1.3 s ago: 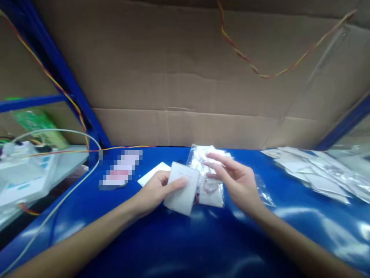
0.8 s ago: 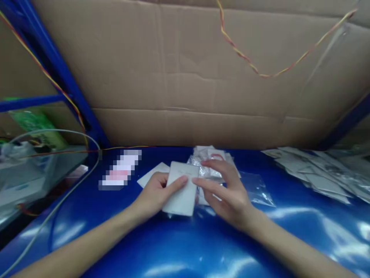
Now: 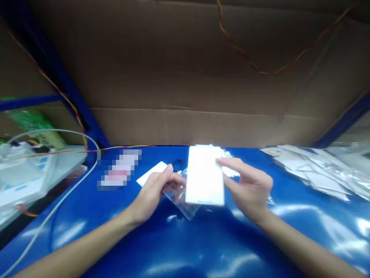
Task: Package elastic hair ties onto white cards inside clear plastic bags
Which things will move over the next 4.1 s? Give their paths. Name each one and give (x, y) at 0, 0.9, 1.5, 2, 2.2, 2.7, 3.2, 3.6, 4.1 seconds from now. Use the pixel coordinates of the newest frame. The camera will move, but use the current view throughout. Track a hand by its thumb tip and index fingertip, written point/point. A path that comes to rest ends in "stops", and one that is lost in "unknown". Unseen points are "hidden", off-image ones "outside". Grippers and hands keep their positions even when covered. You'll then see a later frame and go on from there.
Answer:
white card: (205, 175) (205, 159) (198, 178) (203, 170) (207, 174) (206, 185) (210, 191) (211, 203) (202, 174)
clear plastic bag: (180, 198) (178, 185) (173, 158) (173, 197) (166, 217) (160, 220) (166, 224) (170, 248) (190, 223)
left hand: (176, 169)/(187, 193) (190, 192)/(184, 163) (171, 158)/(173, 160) (183, 173)/(182, 177) (183, 171)/(184, 181) (187, 174)/(193, 188) (191, 184)/(193, 197) (194, 191)/(192, 202) (187, 177)/(190, 185)
right hand: (217, 171)/(217, 162) (210, 165)/(214, 180) (203, 179)/(209, 185) (211, 167)/(210, 162) (211, 169)/(210, 164) (208, 180)/(203, 174) (208, 185)/(203, 176) (207, 195)/(200, 182) (211, 169)/(214, 158)

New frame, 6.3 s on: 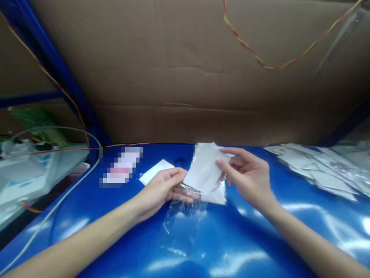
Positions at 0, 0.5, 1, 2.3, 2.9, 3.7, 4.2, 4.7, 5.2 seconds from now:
white card: (206, 171) (209, 170) (205, 174) (186, 202) (190, 199) (193, 203) (186, 209) (163, 175) (169, 183)
clear plastic bag: (184, 223) (189, 218) (177, 223) (186, 202) (190, 198) (193, 202) (186, 208) (162, 172) (169, 179)
left hand: (193, 173)/(196, 180) (192, 173)/(196, 183) (192, 173)/(199, 180) (188, 168)/(190, 172) (183, 161)/(191, 168) (201, 189)/(194, 193) (197, 199)/(201, 192) (165, 164)/(178, 157) (170, 174)/(187, 168)
right hand: (218, 162)/(218, 153) (220, 161)/(221, 152) (216, 165)/(215, 155) (203, 181)/(196, 180) (200, 185)/(195, 178) (202, 179)/(203, 183) (201, 180)/(200, 185) (195, 203)/(190, 197) (195, 195)/(197, 198)

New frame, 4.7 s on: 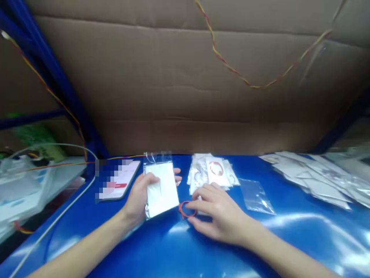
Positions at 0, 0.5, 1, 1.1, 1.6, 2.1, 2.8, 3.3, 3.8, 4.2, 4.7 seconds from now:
white card: (161, 189) (166, 198) (166, 213) (178, 204) (180, 218) (179, 217) (182, 212) (186, 217) (186, 221) (195, 220) (198, 215)
clear plastic bag: (160, 185) (166, 193) (168, 210) (183, 201) (183, 215) (181, 214) (184, 210) (187, 215) (189, 219) (195, 218) (198, 214)
red hair tie with purple charm: (187, 209) (188, 215) (197, 204) (198, 206) (201, 229) (194, 222) (191, 207) (187, 215) (189, 211) (203, 204) (202, 201)
left hand: (163, 178)/(176, 170) (167, 188)/(184, 181) (175, 200)/(186, 184) (186, 212)/(185, 199) (194, 227)/(184, 219) (199, 228)/(184, 206) (197, 222)/(181, 208) (198, 227)/(185, 210) unknown
right hand: (192, 217)/(188, 211) (193, 209)/(195, 211) (202, 196)/(198, 195) (204, 198)/(199, 194) (197, 215)/(193, 213) (203, 232)/(184, 221) (195, 237)/(184, 218) (193, 252)/(179, 218) (196, 225)/(181, 217) (203, 202)/(199, 203) (202, 200)/(205, 193)

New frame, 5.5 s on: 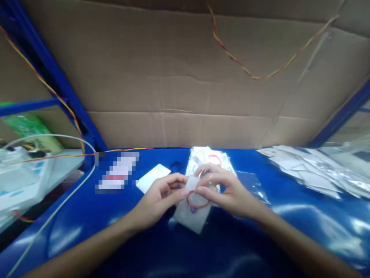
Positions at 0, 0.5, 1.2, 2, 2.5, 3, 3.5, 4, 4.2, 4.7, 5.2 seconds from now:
white card: (194, 206) (191, 199) (188, 200) (190, 194) (190, 197) (188, 191) (212, 153) (213, 159) stops
clear plastic bag: (194, 204) (191, 196) (188, 197) (190, 192) (190, 197) (188, 190) (212, 152) (213, 159) stops
red hair tie with purple charm: (198, 200) (193, 193) (190, 194) (191, 190) (190, 192) (186, 185) (211, 145) (212, 154) stops
white card: (153, 178) (153, 178) (153, 178) (153, 178) (153, 178) (153, 178) (153, 178) (153, 178) (153, 178) (158, 176) (156, 187)
left hand: (192, 190)/(194, 186) (189, 184)/(184, 186) (185, 178)/(177, 171) (185, 179)/(186, 183) (187, 180)/(183, 182) (180, 172)/(176, 175) (175, 170)/(174, 160) (166, 177)/(166, 170) (166, 176)/(165, 172) (166, 175)/(156, 169) (170, 179)/(154, 178)
right hand: (198, 191)/(198, 195) (202, 179)/(204, 161) (201, 179)/(196, 173) (200, 178)/(201, 182) (195, 183)/(198, 192) (194, 187)/(193, 195) (221, 151)/(218, 149) (221, 155)/(220, 149) (220, 155)/(221, 150) (244, 168)/(242, 164) (248, 186)/(251, 177)

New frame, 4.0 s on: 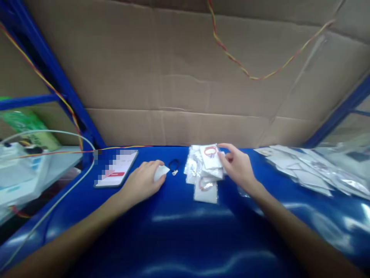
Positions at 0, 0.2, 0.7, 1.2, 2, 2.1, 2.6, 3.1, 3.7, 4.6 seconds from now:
white card: (158, 173) (158, 173) (157, 172) (155, 182) (157, 171) (160, 174) (181, 197) (180, 194) (204, 206) (203, 237)
clear plastic bag: (243, 192) (243, 192) (243, 192) (248, 188) (224, 174) (214, 183) (190, 185) (185, 174) (174, 164) (179, 178)
left hand: (165, 174)/(164, 167) (164, 174)/(164, 170) (165, 172)/(155, 167) (168, 176)/(153, 175) (169, 157)/(166, 160) (171, 159)/(171, 165) (188, 188)/(186, 199) (188, 188)/(189, 191) (179, 171)/(173, 162) (187, 184)/(180, 182)
right hand: (219, 153)/(218, 148) (218, 153)/(219, 149) (241, 167)/(240, 162) (244, 184)/(247, 175) (213, 164)/(212, 153) (205, 168)/(206, 166) (196, 180)/(194, 171) (190, 192)/(191, 181) (205, 180)/(211, 179) (195, 213)/(188, 178)

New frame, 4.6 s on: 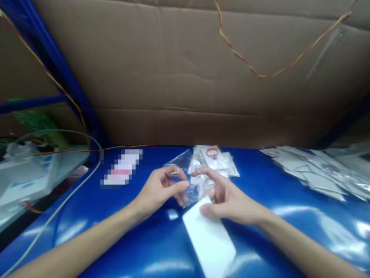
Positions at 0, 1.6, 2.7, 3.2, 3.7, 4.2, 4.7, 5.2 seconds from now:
white card: (210, 239) (221, 243) (220, 240) (189, 215) (196, 187) (201, 183) (202, 173) (200, 176)
clear plastic bag: (186, 179) (188, 184) (167, 162) (171, 165) (163, 157) (161, 155) (162, 153) (160, 157)
left hand: (193, 184)/(185, 182) (191, 176)/(183, 186) (179, 163)/(173, 162) (182, 170)/(172, 164) (174, 164)/(163, 162) (172, 165)/(162, 165) (172, 165)/(161, 166) (174, 167)/(163, 169)
right hand: (201, 215)/(193, 178) (194, 197)/(196, 197) (194, 193)/(193, 187) (198, 200)/(192, 202) (207, 190)/(197, 185) (206, 177)/(205, 178) (210, 168)/(216, 165) (209, 170)/(215, 166)

